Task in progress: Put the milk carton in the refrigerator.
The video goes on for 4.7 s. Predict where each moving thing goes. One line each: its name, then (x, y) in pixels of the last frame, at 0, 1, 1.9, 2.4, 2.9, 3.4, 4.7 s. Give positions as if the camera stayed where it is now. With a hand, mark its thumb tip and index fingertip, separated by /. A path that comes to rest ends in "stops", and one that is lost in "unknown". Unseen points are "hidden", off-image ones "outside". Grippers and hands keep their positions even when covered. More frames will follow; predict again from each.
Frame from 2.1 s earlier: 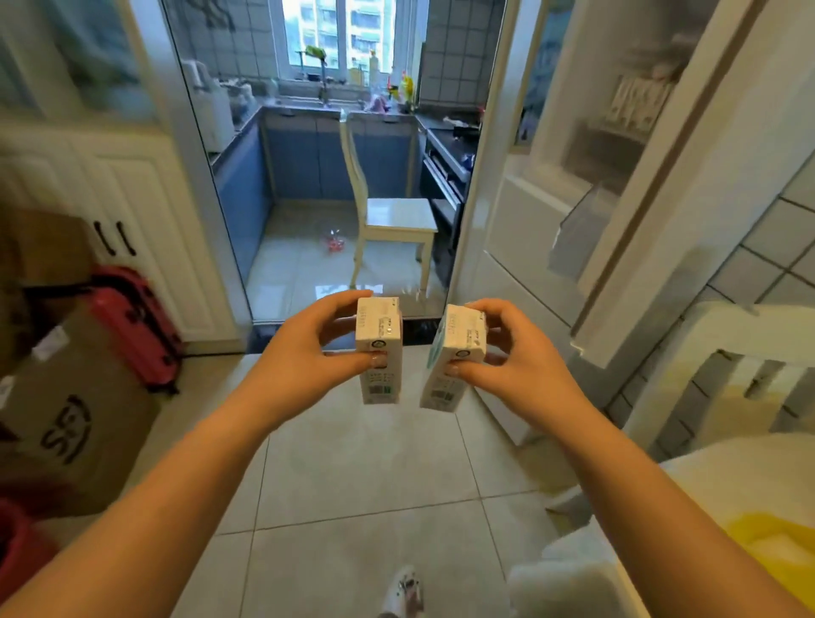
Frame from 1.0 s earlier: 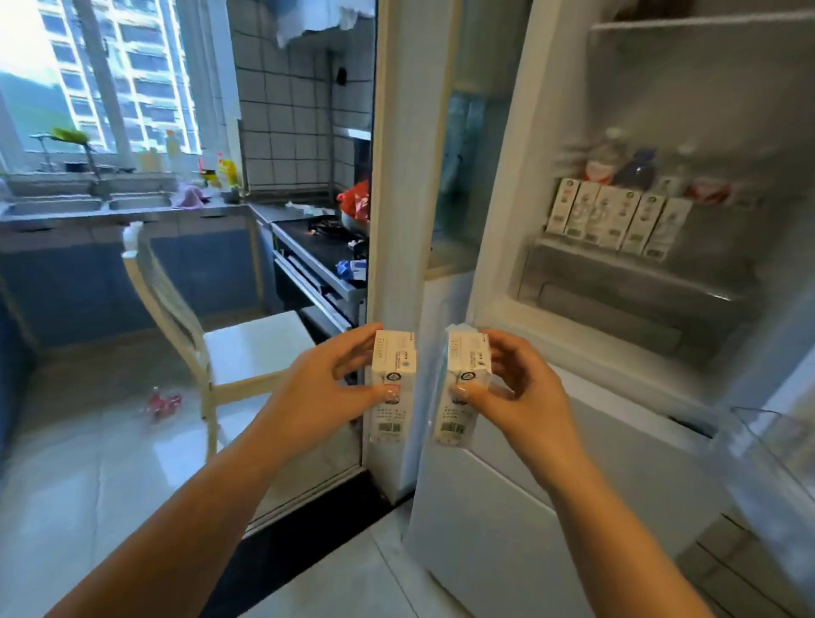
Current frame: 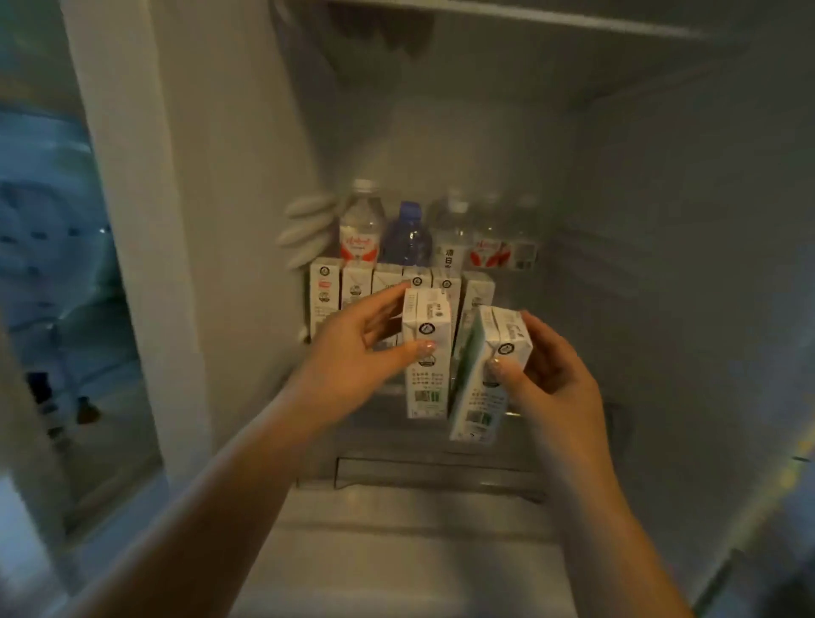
small white milk carton: (427, 353) (511, 340) (514, 330) (511, 324) (505, 316) (507, 315) hidden
small white milk carton: (488, 375) (549, 343) (547, 334) (542, 330) (534, 321) (535, 319) hidden
left hand: (427, 353)/(420, 283) (516, 346)/(501, 279) (506, 353)/(501, 304) (505, 368)/(520, 331) (496, 359)/(515, 321) (504, 354)/(508, 316) unknown
right hand: (490, 364)/(516, 317) (541, 338)/(558, 297) (535, 361)/(554, 304) (534, 352)/(553, 304) (525, 344)/(544, 300) (528, 347)/(541, 306) unknown

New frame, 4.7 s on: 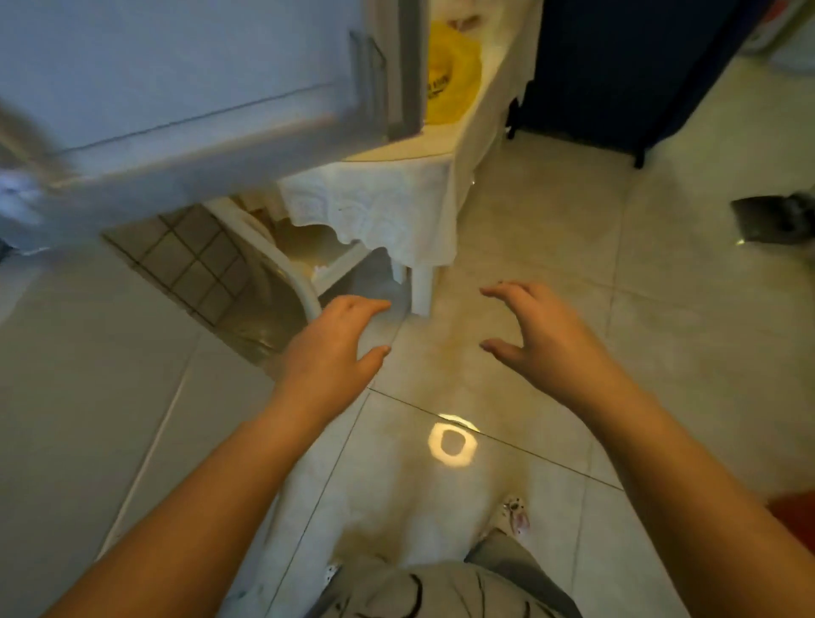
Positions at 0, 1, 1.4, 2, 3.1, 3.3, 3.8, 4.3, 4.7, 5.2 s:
white plastic bag with red print: hidden (421, 14) (421, 14) (421, 14) (436, 5) outside outside outside stops
left hand: (390, 344)/(386, 298) (536, 107)/(533, 85) (518, 41)/(509, 23) outside outside outside outside outside outside outside
right hand: (479, 343)/(481, 283) (585, 101)/(583, 75) (559, 32)/(548, 14) outside outside outside outside outside outside outside

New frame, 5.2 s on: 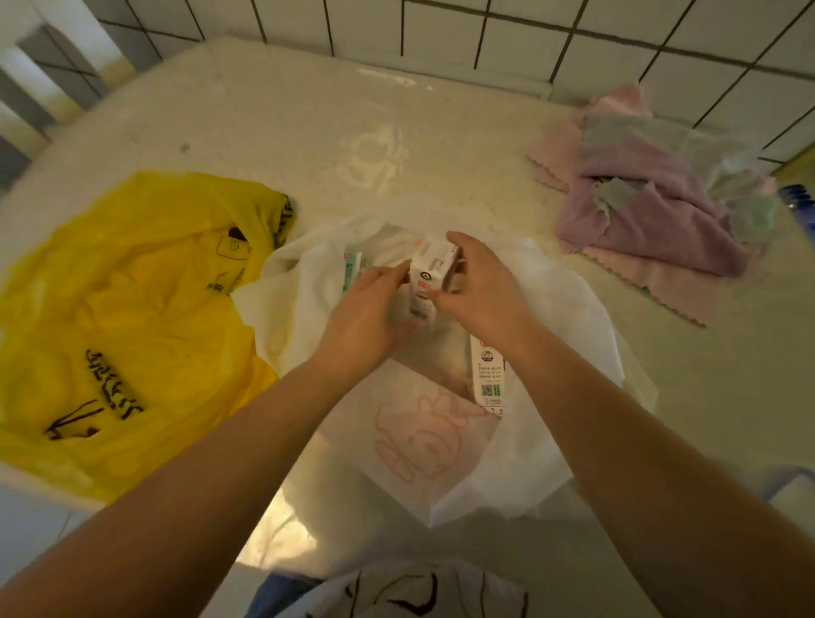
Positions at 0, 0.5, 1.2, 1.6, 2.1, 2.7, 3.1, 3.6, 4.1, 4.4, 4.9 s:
small white milk carton: (370, 310) (370, 314) (367, 335) (365, 348) (254, 321) outside hidden hidden outside outside outside
small white milk carton: (430, 274) (428, 286) (424, 331) (415, 349) (339, 290) outside outside hidden outside outside outside
left hand: (420, 312)/(412, 254) (384, 318)/(387, 260) (364, 367)/(378, 314) (370, 371)/(365, 313) (271, 336)/(215, 269) outside unknown
right hand: (421, 292)/(443, 237) (424, 302)/(427, 251) (422, 353)/(421, 303) (400, 376)/(414, 317) (336, 316)/(334, 213) outside unknown

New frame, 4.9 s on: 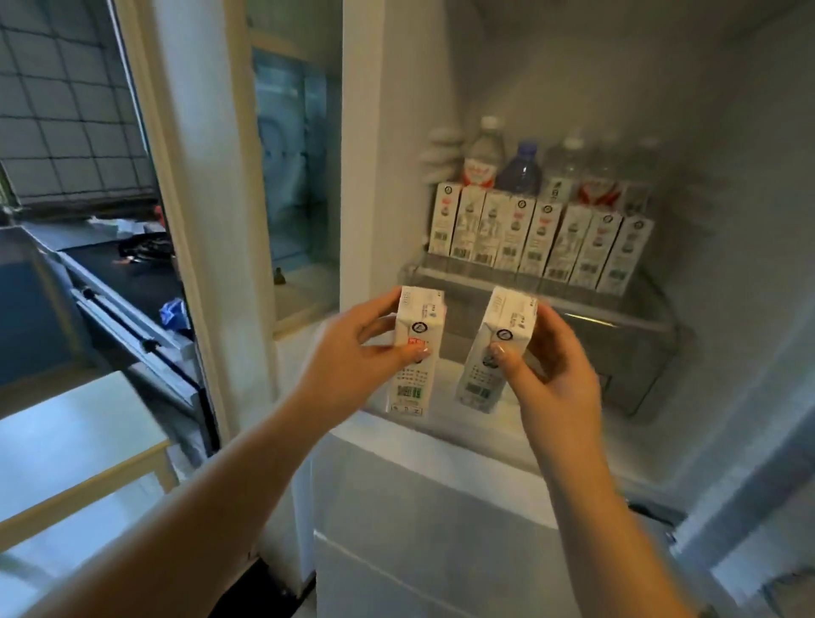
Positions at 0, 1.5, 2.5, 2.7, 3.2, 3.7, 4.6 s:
small white milk carton: (415, 352) (467, 229) (441, 218) (441, 218) (438, 220) (438, 220) hidden
small white milk carton: (497, 349) (492, 231) (465, 225) (465, 226) (463, 225) (463, 225) hidden
left hand: (418, 351)/(413, 290) (469, 218)/(466, 193) (462, 233)/(437, 203) (465, 240)/(432, 204) (464, 258)/(437, 223) (451, 346)/(445, 291) unknown
right hand: (495, 348)/(524, 295) (487, 231)/(508, 194) (455, 243)/(475, 218) (453, 247)/(475, 221) (469, 248)/(492, 217) (493, 343)/(517, 300) unknown

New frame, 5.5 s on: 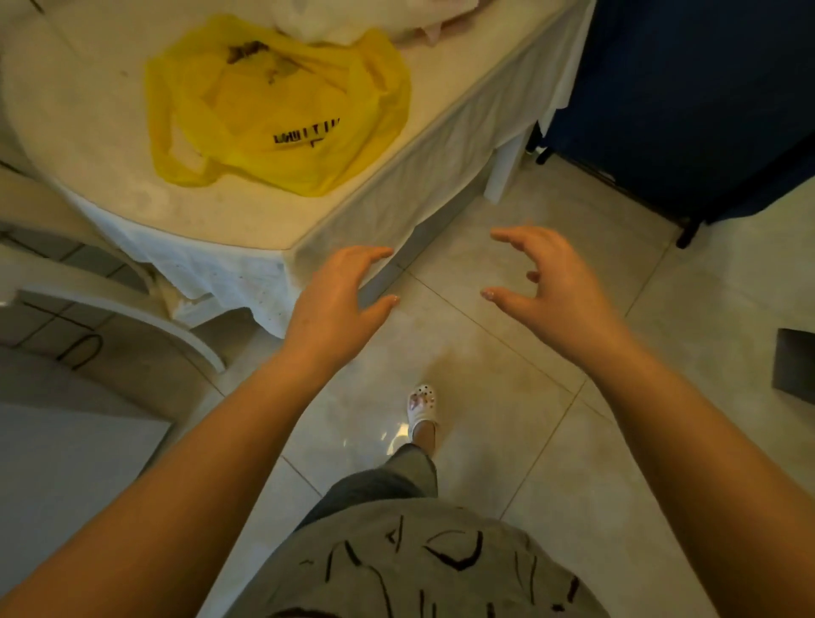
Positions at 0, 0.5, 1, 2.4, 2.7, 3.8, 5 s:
small white milk carton: hidden hidden hidden (330, 12) (330, 19) outside outside
white plastic bag with red print: (376, 18) (376, 18) (376, 18) (411, 5) (408, 8) (397, 32) (397, 32)
left hand: (398, 293)/(392, 245) (428, 74)/(418, 38) outside (340, 6)/outside (342, 13)/(292, 6) outside outside
right hand: (480, 288)/(489, 227) (503, 64)/(506, 24) outside (324, 1)/outside (327, 15)/(307, 3) outside outside

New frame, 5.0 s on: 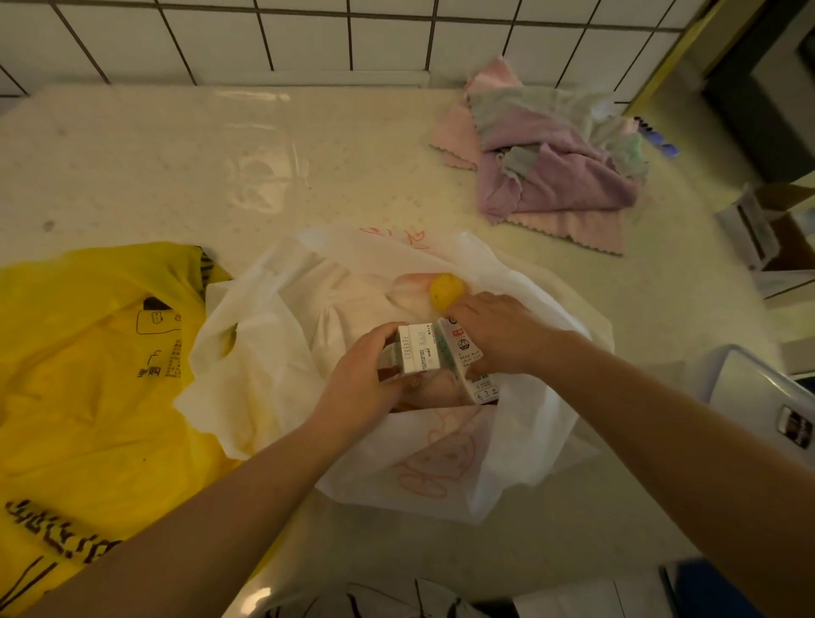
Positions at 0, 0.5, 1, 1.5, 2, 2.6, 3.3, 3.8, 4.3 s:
small white milk carton: (411, 349) (415, 355) (409, 371) (328, 407) outside hidden hidden hidden hidden
small white milk carton: (466, 359) (463, 371) (478, 382) (427, 372) outside hidden hidden hidden hidden
left hand: (423, 370)/(418, 327) (427, 374)/(419, 330) (421, 395)/(410, 346) (339, 425)/(299, 372) unknown
right hand: (463, 375)/(445, 311) (473, 405)/(444, 324) (466, 425)/(472, 341) (423, 408)/(422, 334) outside unknown

